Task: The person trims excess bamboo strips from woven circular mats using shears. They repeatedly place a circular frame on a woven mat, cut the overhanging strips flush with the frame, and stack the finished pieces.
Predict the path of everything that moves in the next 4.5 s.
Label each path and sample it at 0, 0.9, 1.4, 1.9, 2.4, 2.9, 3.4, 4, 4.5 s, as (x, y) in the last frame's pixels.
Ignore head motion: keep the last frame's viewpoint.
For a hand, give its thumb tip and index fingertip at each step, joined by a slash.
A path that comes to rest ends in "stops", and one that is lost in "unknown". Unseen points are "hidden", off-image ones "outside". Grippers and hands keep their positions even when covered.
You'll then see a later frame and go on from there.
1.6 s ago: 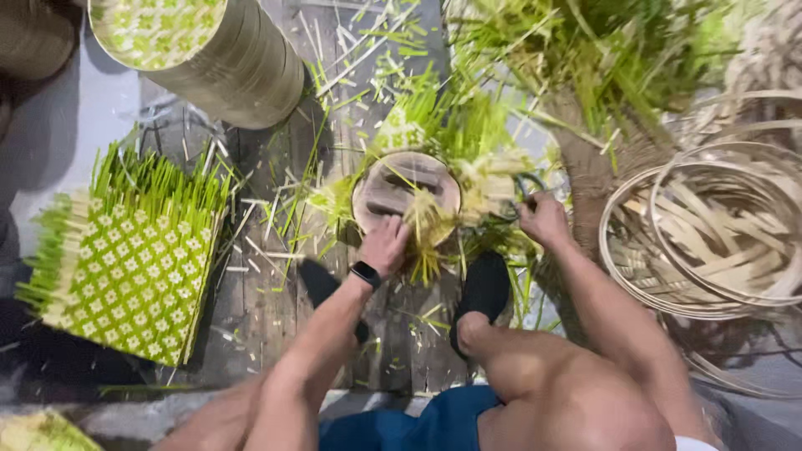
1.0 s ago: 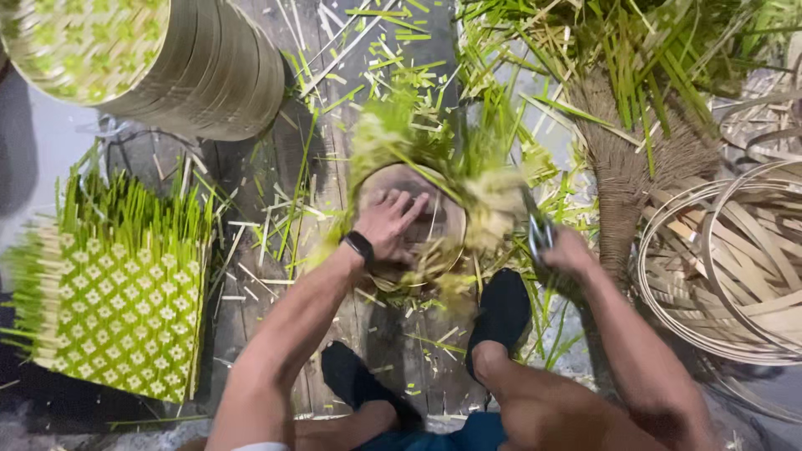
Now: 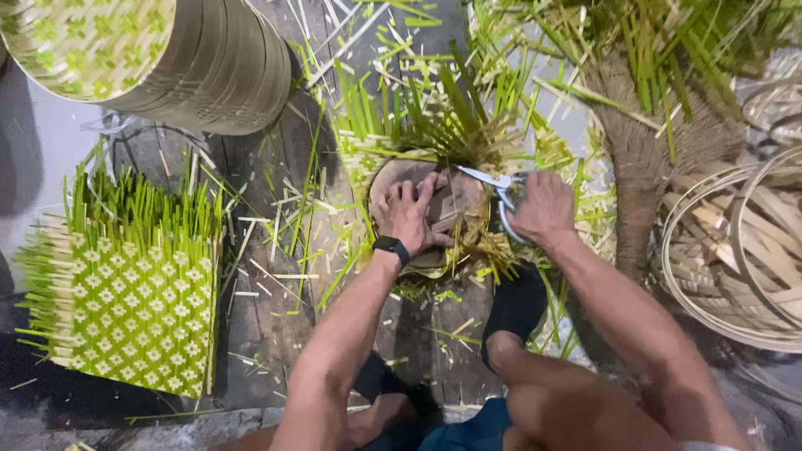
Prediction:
metal shears: (499, 188) (483, 171) (508, 179) (496, 175) (476, 172) (480, 174) (492, 174) stops
round wooden disc with two handles: (426, 210) (433, 210) (435, 214) (431, 217) (433, 220) (438, 220) (432, 224) (424, 230) (425, 229)
round green woven bamboo tray: (426, 208) (433, 209) (435, 214) (431, 217) (433, 220) (438, 220) (432, 224) (424, 230) (425, 229)
bunch of green bamboo offcuts: hidden (532, 173) (559, 159) (536, 126) (518, 106) (530, 112) stops
left hand: (450, 248)/(433, 175) (455, 188)/(388, 197) (471, 207)/(406, 179) (469, 230)/(425, 177) (460, 248)/(444, 182) (460, 238)/(412, 184) (444, 261)/(436, 188) (449, 207)/(391, 209) (457, 219)/(396, 195)
right hand: (512, 206)/(537, 187) (518, 193)/(539, 181) (528, 193)/(547, 186) (518, 174)/(534, 166) (509, 179)/(519, 168) (514, 178)/(530, 174) (516, 179)/(527, 164) (517, 181)/(533, 165) (499, 183)/(518, 176)

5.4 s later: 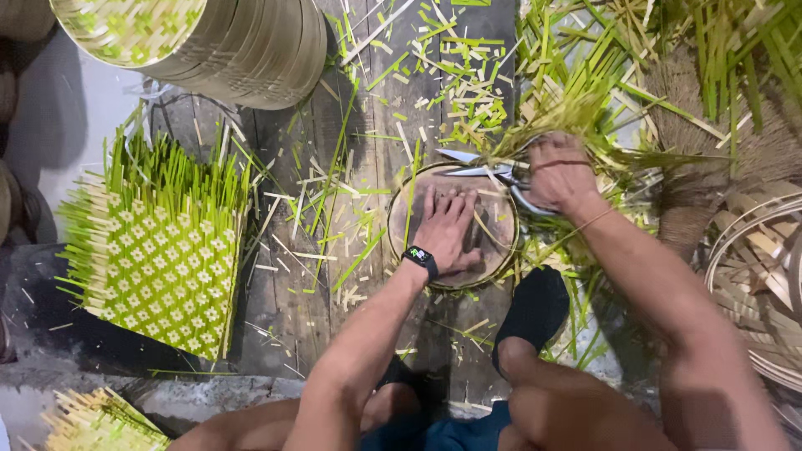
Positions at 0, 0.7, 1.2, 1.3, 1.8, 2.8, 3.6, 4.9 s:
metal shears: (504, 173) (650, 169) (617, 175) (611, 177) (585, 182) stops
round wooden disc with two handles: (454, 225) (456, 220) (456, 220) (455, 226) (462, 235) (449, 234) (458, 197) hidden
round green woven bamboo tray: (454, 225) (456, 220) (456, 220) (455, 226) (462, 235) (449, 234) (457, 197) (436, 193)
bunch of green bamboo offcuts: (576, 106) (644, 80) outside outside (767, 28) stops
left hand: (478, 256)/(469, 190) (452, 168)/(447, 170) (460, 119)/(437, 100) (451, 159)/(435, 151) (468, 180)/(459, 178) (399, 209)/(385, 215) (427, 241)/(422, 241) (417, 251)/(390, 234)
right hand: (528, 182)/(542, 158) (629, 179)/(626, 183) (637, 134)/(646, 133) (636, 118)/(647, 117) (570, 219)/(587, 204) (503, 240)/(508, 239) (508, 215)/(528, 206) (504, 257)/(503, 252)

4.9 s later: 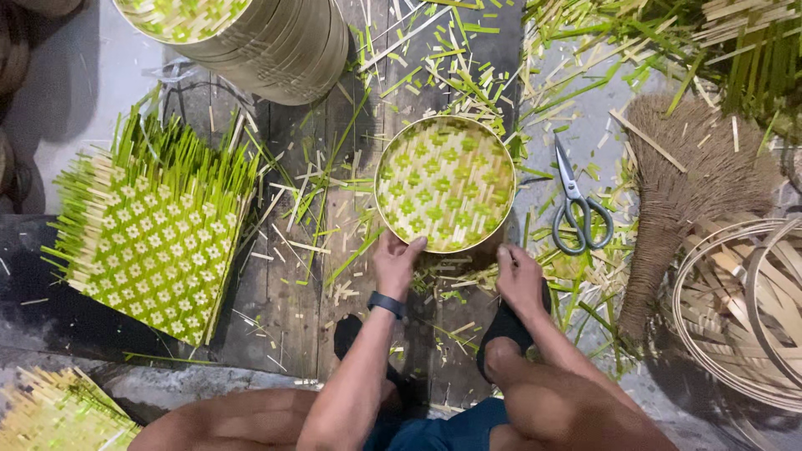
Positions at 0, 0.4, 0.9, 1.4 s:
round green woven bamboo tray: (445, 184) (449, 178) outside outside
left hand: (421, 239)/(396, 223) (406, 241)/(429, 226) (207, 20)/(224, 4) (215, 19)/outside
right hand: (499, 251)/(499, 247) (500, 272)/(502, 266) (498, 269)/(499, 263) (497, 265)/(498, 261)

